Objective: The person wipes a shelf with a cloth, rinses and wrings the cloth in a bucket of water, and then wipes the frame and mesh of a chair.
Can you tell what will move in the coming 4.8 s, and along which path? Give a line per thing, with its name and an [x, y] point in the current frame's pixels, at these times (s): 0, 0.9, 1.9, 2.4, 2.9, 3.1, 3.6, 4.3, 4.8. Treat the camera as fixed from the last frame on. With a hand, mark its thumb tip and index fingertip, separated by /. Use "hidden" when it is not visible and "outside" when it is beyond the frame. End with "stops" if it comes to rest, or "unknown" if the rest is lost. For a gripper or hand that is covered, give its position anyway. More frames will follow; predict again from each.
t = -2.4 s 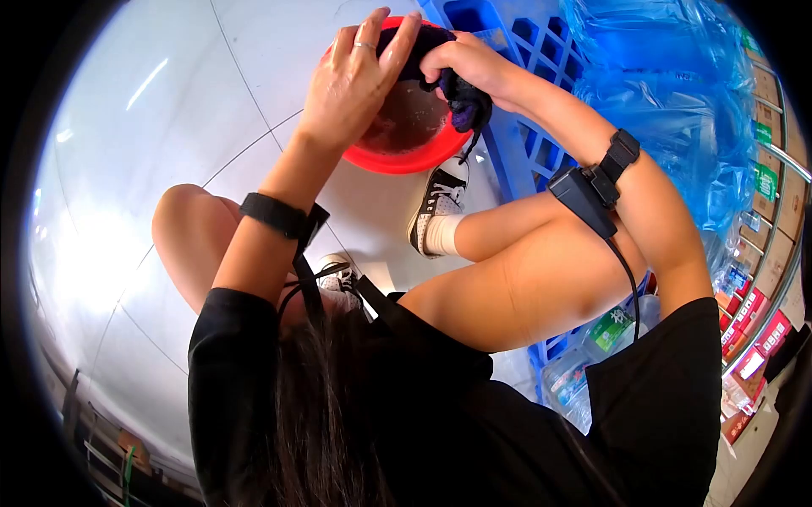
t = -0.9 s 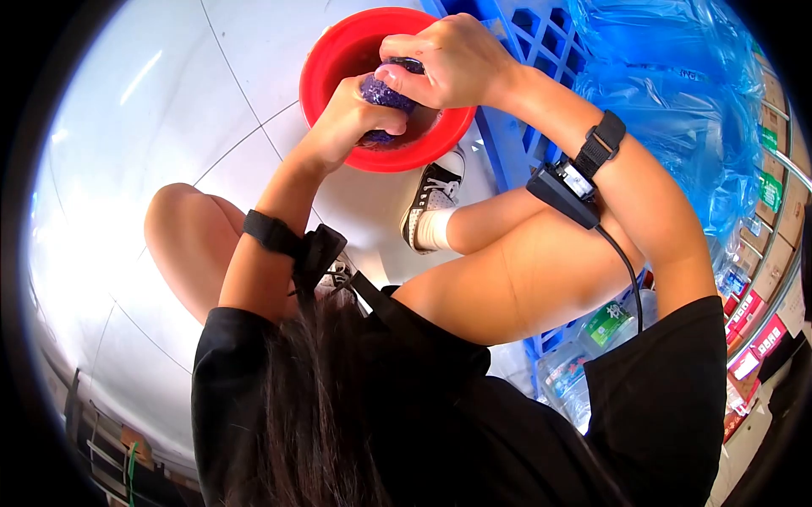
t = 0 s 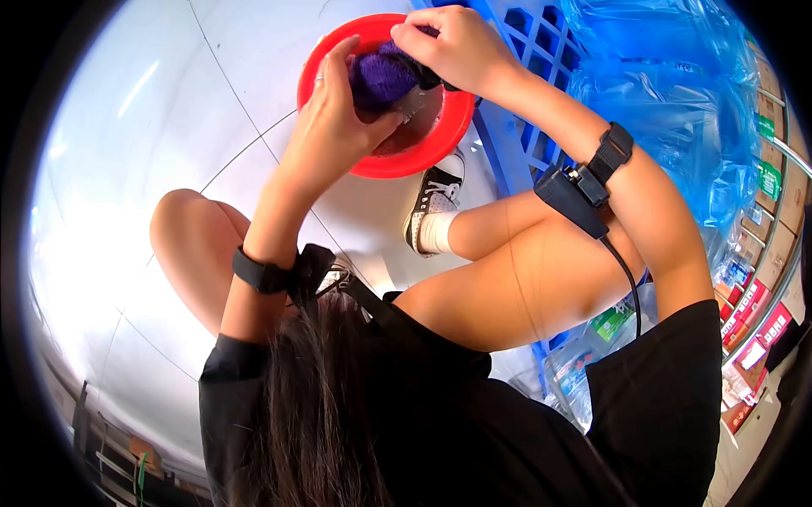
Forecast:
purple and black cloth: [393, 72] [402, 82] [397, 82] [391, 67] [386, 64] [390, 72] [373, 88] [385, 85] [381, 76]
left hand: [391, 110]/[361, 37] [411, 95]/[390, 69] [397, 111]/[391, 79] [382, 94]/[369, 61] [377, 91]/[357, 68] [397, 96]/[368, 78] [384, 112]/[352, 96] [378, 109]/[356, 86] [372, 105]/[352, 80]
right hand: [400, 25]/[413, 39] [398, 43]/[415, 54] [393, 41]/[411, 45] [382, 51]/[407, 26] [428, 22]/[427, 49] [437, 31]/[431, 55] [419, 45]/[421, 73] [432, 40]/[410, 47] [431, 31]/[419, 39]

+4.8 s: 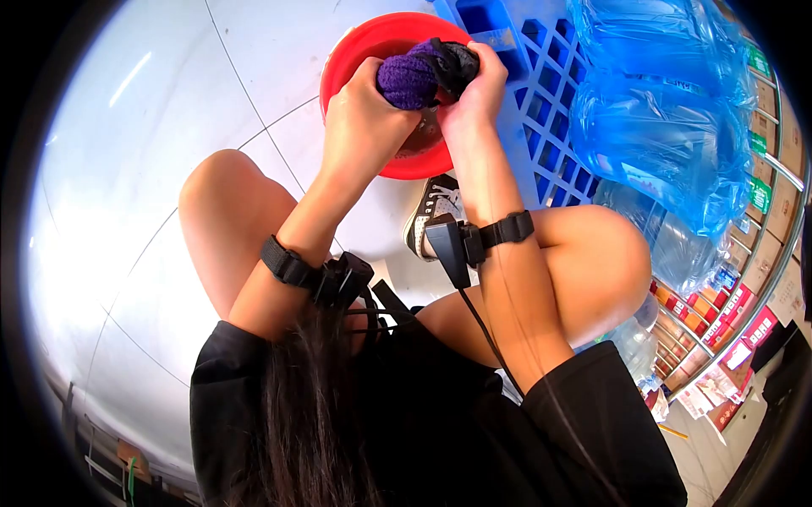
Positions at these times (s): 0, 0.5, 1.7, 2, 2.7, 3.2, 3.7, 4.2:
purple and black cloth: [426, 75] [428, 72] [434, 76] [443, 94] [471, 77] [447, 84] [438, 76] [423, 106]
left hand: [418, 103]/[397, 75] [421, 97]/[397, 70] [419, 113]/[403, 92] [419, 148]/[410, 145] [414, 110]/[435, 53] [434, 126]/[416, 88] [429, 131]/[418, 119] [417, 148]/[413, 146]
right hand: [478, 38]/[465, 44] [489, 41]/[463, 41] [492, 47]/[483, 39] [493, 53]/[489, 33] [526, 61]/[507, 45] [504, 43]/[503, 42] [496, 31]/[482, 15] [478, 40]/[483, 46]

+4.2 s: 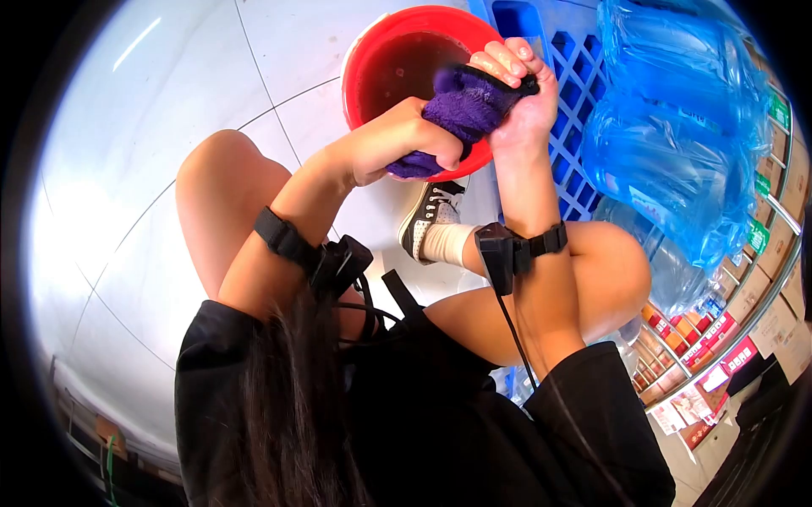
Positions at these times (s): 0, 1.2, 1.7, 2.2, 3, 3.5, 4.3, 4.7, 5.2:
purple and black cloth: [464, 110] [457, 106] [485, 86] [470, 108] [468, 129] [477, 123] [485, 92] [491, 104] [486, 99]
left hand: [452, 153]/[446, 150] [427, 142]/[422, 114] [453, 99]/[502, 56] [459, 147]/[455, 132] [456, 147]/[464, 160] [476, 135]/[477, 155] [457, 94]/[512, 84] [464, 134]/[453, 102] [461, 150]/[472, 136]
right hand: [531, 53]/[535, 60] [470, 63]/[471, 55] [522, 58]/[499, 44] [477, 66]/[493, 60] [499, 76]/[498, 55] [493, 68]/[497, 56] [511, 81]/[498, 77] [532, 55]/[540, 56] [514, 48]/[521, 41]

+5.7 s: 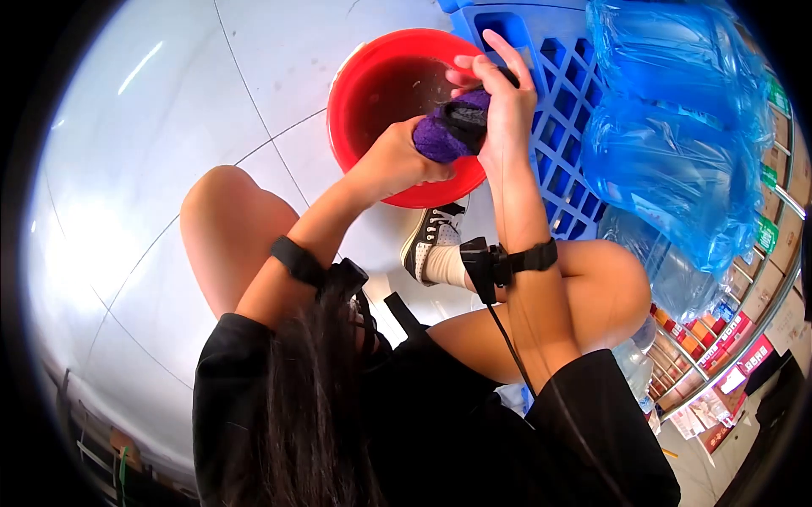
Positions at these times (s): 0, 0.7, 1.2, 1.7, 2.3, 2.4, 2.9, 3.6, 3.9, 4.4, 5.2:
purple and black cloth: [454, 127] [459, 134] [521, 112] [478, 127] hidden hidden hidden hidden hidden hidden outside
left hand: [453, 170]/[453, 144] [449, 186]/[440, 168] [401, 67]/[440, 73] [416, 55]/[459, 53] [748, 269]/[760, 220] unknown
right hand: [490, 49]/[480, 46] [519, 42]/[508, 78] [613, 20]/[589, 55] outside/[566, 43] unknown

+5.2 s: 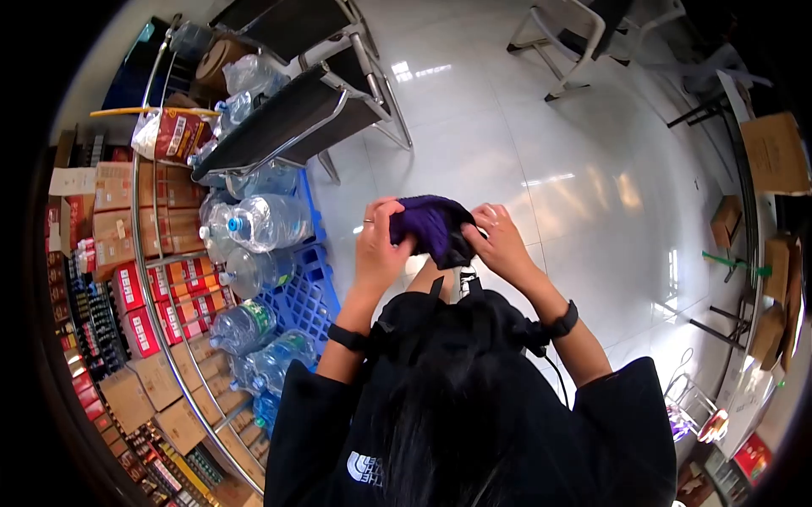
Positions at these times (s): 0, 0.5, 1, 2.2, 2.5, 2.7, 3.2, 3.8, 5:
purple and black cloth: [433, 228] [377, 150] [383, 121] [345, 99] [342, 82] [345, 90] [371, 98] [333, 125] [356, 93]
left hand: [405, 224]/[397, 199] [341, 163]/[337, 151] [365, 147]/[357, 140] [358, 68]/[337, 87] [357, 50]/[326, 70] [365, 62]/[335, 84] [370, 115]/[348, 121] [349, 99]/[334, 97] [341, 114]/[340, 97]
right hand: [464, 221]/[467, 216] [424, 113]/[423, 113] [415, 59]/[403, 55] [336, 48]/[331, 67] [324, 34]/[319, 54] [336, 43]/[335, 59] [373, 67]/[372, 79] [376, 87]/[372, 99] [353, 57]/[355, 70]

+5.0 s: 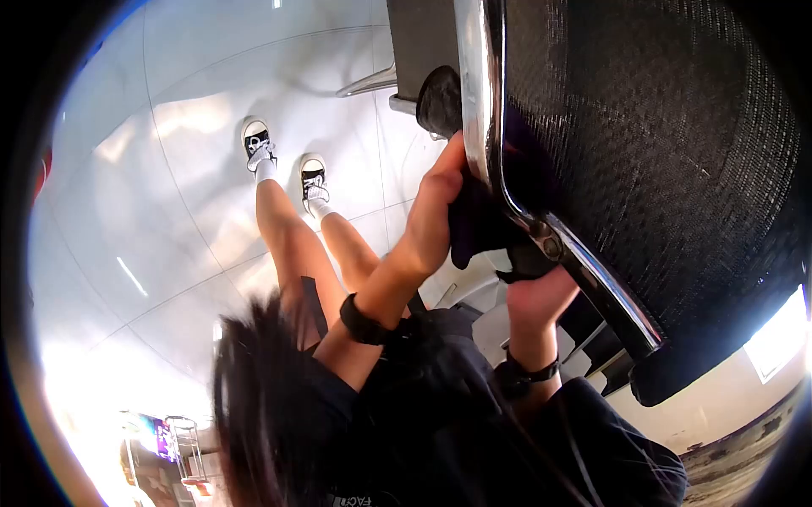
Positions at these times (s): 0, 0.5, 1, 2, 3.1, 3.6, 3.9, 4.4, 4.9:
purple and black cloth: [492, 203] [498, 225] [531, 149] [477, 159] [476, 141] [492, 143] [461, 144] [453, 198] [502, 210]
left hand: [461, 166]/[506, 141] [527, 345]/[528, 277] [612, 270]/[638, 238] [505, 268]/[495, 198] [525, 249]/[544, 190] [522, 236]/[535, 179] [518, 200]/[522, 133] [554, 308]/[576, 243] [535, 321]/[563, 269]
right hand: [580, 247]/[548, 220] [523, 222]/[521, 200] unknown

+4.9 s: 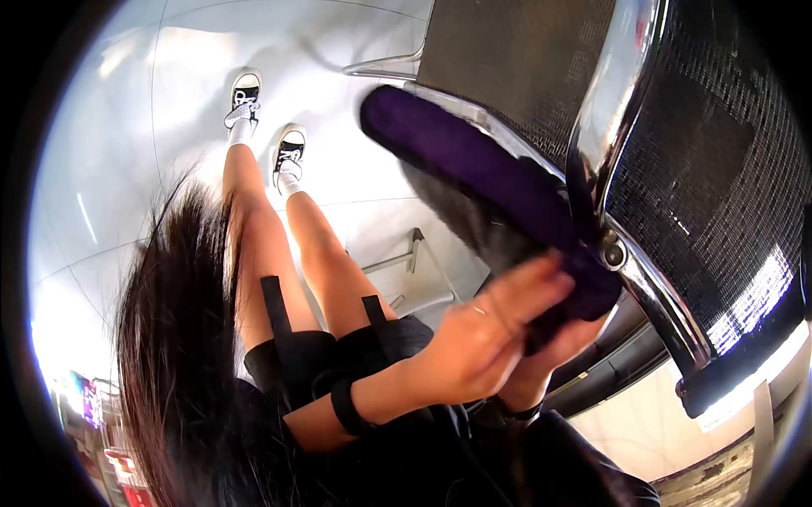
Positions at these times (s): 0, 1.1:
purple and black cloth: [492, 203] [480, 153]
left hand: [507, 326]/[550, 271] [503, 235]/[517, 141]
right hand: [592, 286]/[571, 247] [552, 309]/[524, 291]

